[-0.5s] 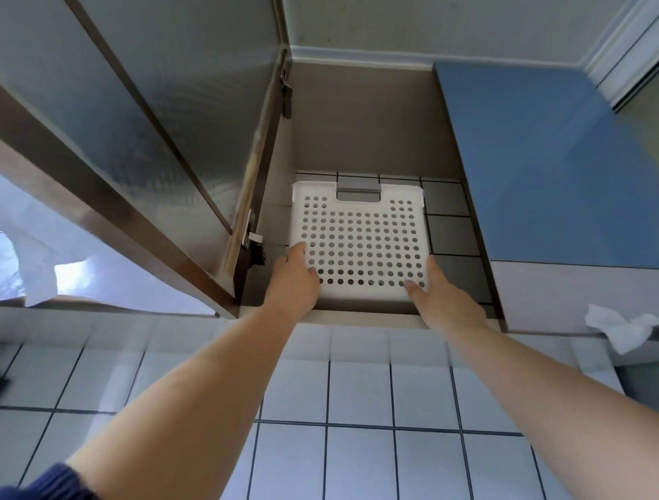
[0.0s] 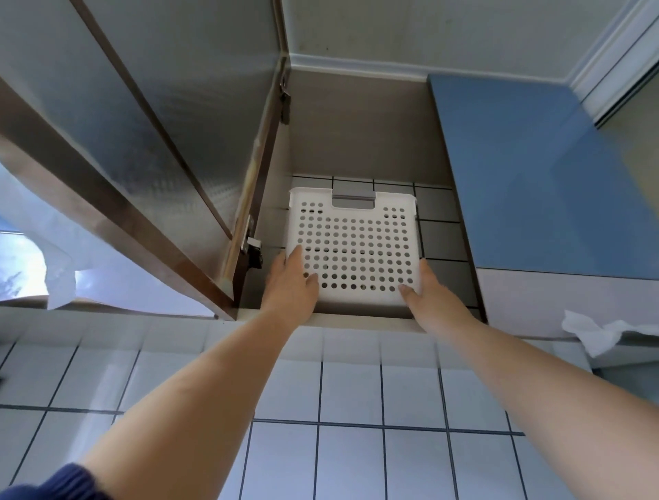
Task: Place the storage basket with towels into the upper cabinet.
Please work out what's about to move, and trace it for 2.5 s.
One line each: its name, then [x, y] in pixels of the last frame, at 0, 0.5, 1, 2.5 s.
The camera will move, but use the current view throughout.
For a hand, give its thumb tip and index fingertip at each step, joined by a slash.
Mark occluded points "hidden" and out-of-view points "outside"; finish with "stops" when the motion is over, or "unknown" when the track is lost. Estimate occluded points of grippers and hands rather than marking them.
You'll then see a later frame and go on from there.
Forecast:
blue cabinet door with metal backing: [154, 139] [154, 139] [154, 139] [356, 172]
left hand: [313, 274]/[300, 247] [292, 251]/[291, 231] [60, 280]/outside [412, 377]/[422, 300]
right hand: [400, 284]/[418, 256] [384, 281]/[397, 234] [240, 294]/[238, 187] [507, 388]/[495, 311]

